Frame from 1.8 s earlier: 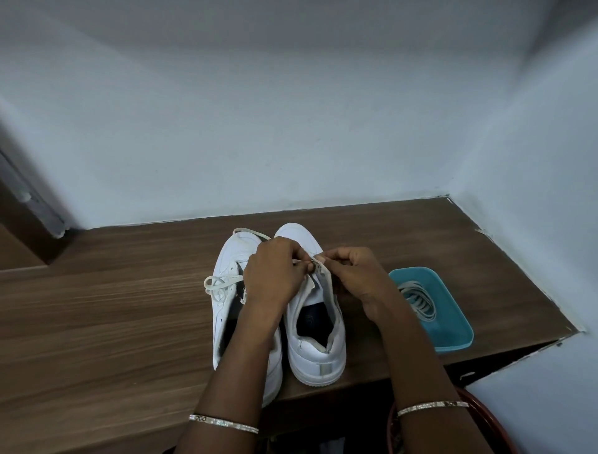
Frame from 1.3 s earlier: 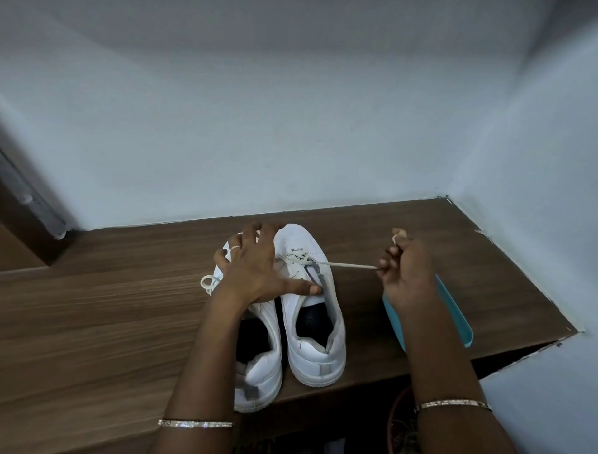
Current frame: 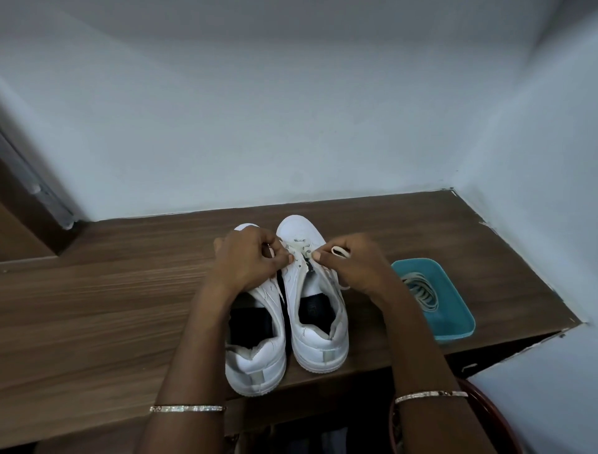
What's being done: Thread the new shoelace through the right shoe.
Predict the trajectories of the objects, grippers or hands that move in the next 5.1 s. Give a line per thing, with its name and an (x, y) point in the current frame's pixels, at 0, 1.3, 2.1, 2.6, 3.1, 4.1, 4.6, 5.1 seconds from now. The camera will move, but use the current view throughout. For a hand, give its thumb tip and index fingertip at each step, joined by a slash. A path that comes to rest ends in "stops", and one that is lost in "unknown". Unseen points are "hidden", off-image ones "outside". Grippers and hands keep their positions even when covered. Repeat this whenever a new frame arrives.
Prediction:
white shoelace: (308, 254) (307, 253) (308, 252) (309, 251) (316, 254) (296, 258) (298, 257) (286, 257)
left hand: (293, 251)/(280, 257) (291, 253)/(288, 261) (291, 249)/(285, 259) (291, 248)/(288, 245) (322, 273)/(294, 270) (290, 273)/(291, 270) (287, 272)/(293, 268) (267, 257)/(268, 258)
right hand: (313, 254)/(314, 256) (324, 251)/(326, 252) (326, 252)/(327, 253) (325, 241)/(337, 229) (334, 233)/(346, 227) (303, 266)/(306, 253) (300, 266)/(312, 257) (303, 269)/(308, 255)

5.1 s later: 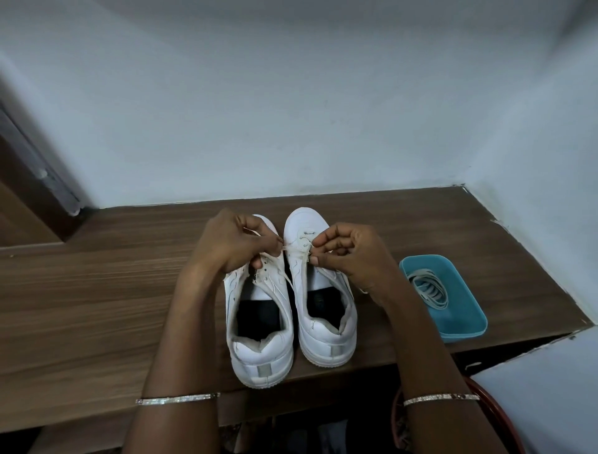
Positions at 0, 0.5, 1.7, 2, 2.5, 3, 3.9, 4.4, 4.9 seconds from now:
white shoelace: (295, 249) (303, 247) (297, 251) (301, 247) (274, 248) (295, 255) (291, 237) (287, 251) (291, 244)
left hand: (276, 249)/(278, 249) (299, 254)/(299, 255) (298, 268)/(301, 252) (300, 248)/(298, 250) (197, 179)/(200, 201) (304, 265)/(298, 257) (283, 198)/(288, 224) (272, 199)/(271, 228) (293, 239)/(278, 246)

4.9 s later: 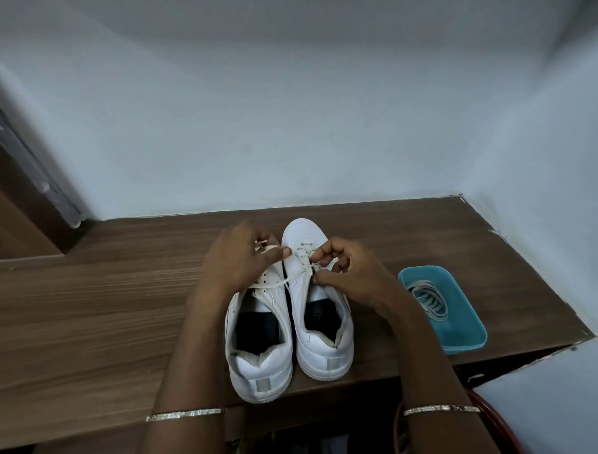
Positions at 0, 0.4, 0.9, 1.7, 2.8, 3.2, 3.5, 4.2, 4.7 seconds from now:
white shoelace: (290, 256) (300, 258) (300, 223) (296, 221) (309, 252) (306, 238) (303, 247) (311, 254) (314, 258)
left hand: (292, 251)/(277, 259) (308, 228)/(306, 244) (260, 196)/(272, 212) (258, 203)/(267, 211) (305, 242)/(319, 230) (284, 226)/(290, 234) (283, 230)/(285, 224) (309, 240)/(306, 244) (318, 248)/(313, 251)
right hand: (312, 276)/(313, 261) (300, 252)/(298, 249) (305, 235)/(316, 237) (324, 225)/(319, 241) (314, 243)/(306, 237) (336, 240)/(333, 237) (329, 241)/(329, 247) (324, 251)/(331, 246) (323, 273)/(325, 270)

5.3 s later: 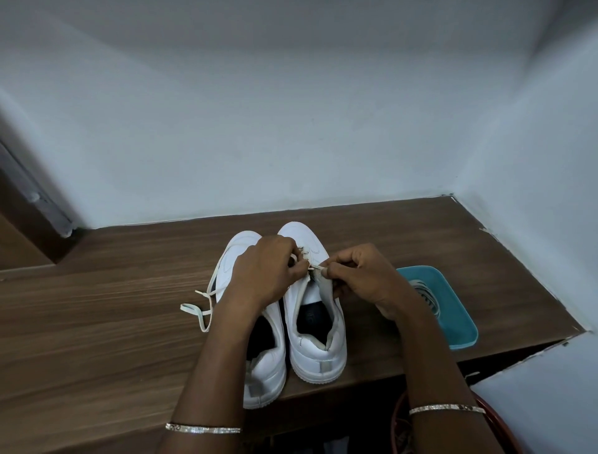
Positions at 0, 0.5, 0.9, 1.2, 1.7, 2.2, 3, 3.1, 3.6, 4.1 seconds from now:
left hand: (304, 262)/(297, 265) (308, 259)/(295, 261) (313, 270)/(309, 272) (311, 277)/(313, 275) (308, 263)/(310, 267) (298, 250)/(300, 256) (308, 258)/(304, 259) (308, 259)/(303, 262) (308, 260)/(305, 261) (311, 266)/(310, 266)

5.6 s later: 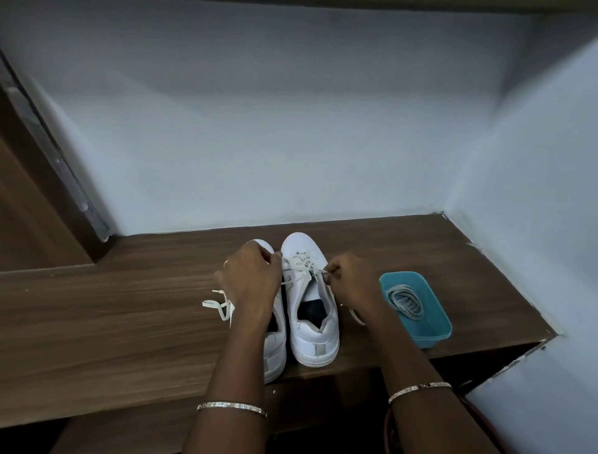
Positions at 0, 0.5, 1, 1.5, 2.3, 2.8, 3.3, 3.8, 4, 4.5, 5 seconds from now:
white shoelace: (308, 268) (339, 270) (312, 269) (317, 270) (308, 268) (310, 268) (312, 269) (310, 265) (316, 271) (320, 271) (341, 273)
left hand: (275, 248)/(270, 258) (299, 274)/(289, 274) (294, 269)/(290, 274) (293, 271)/(286, 280) (297, 276)/(296, 280) (297, 274)/(295, 280) (298, 273)/(294, 280) (303, 269)/(292, 282) (298, 268)/(293, 280) (294, 259)/(284, 266) (302, 276)/(296, 276)
right hand: (325, 275)/(323, 276) (419, 252)/(413, 249) (325, 273)/(321, 267) (340, 270)/(332, 277) (324, 268)/(317, 267) (325, 267)/(328, 267) (332, 255)/(332, 278) (318, 265)/(316, 267) (322, 268)/(320, 272) (328, 268)/(331, 277) (371, 263)/(374, 255)

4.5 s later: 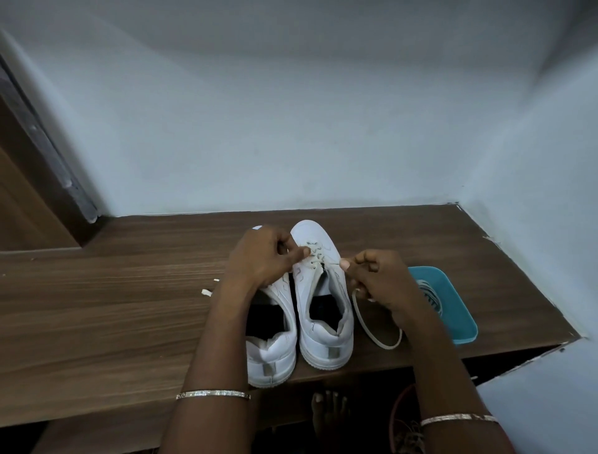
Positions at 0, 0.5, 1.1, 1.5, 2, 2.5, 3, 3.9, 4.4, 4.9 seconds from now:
white shoelace: (335, 264) (358, 267) (365, 269) (373, 245) (375, 249) (330, 261) (333, 265) (334, 262) (321, 255) (325, 258)
left hand: (307, 250)/(295, 258) (315, 270)/(309, 269) (333, 279)/(334, 247) (338, 254)/(332, 257) (313, 240)/(310, 249) (292, 224)/(299, 224) (316, 246)/(312, 250) (302, 276)/(303, 276) stops
right hand: (343, 261)/(347, 270) (392, 257)/(395, 249) (407, 261)/(403, 243) (443, 247)/(445, 224) (545, 265)/(530, 237) (361, 259)/(343, 244) (351, 256)/(345, 226) (349, 258)/(340, 246) (313, 251)/(316, 252) (335, 256)/(326, 247)

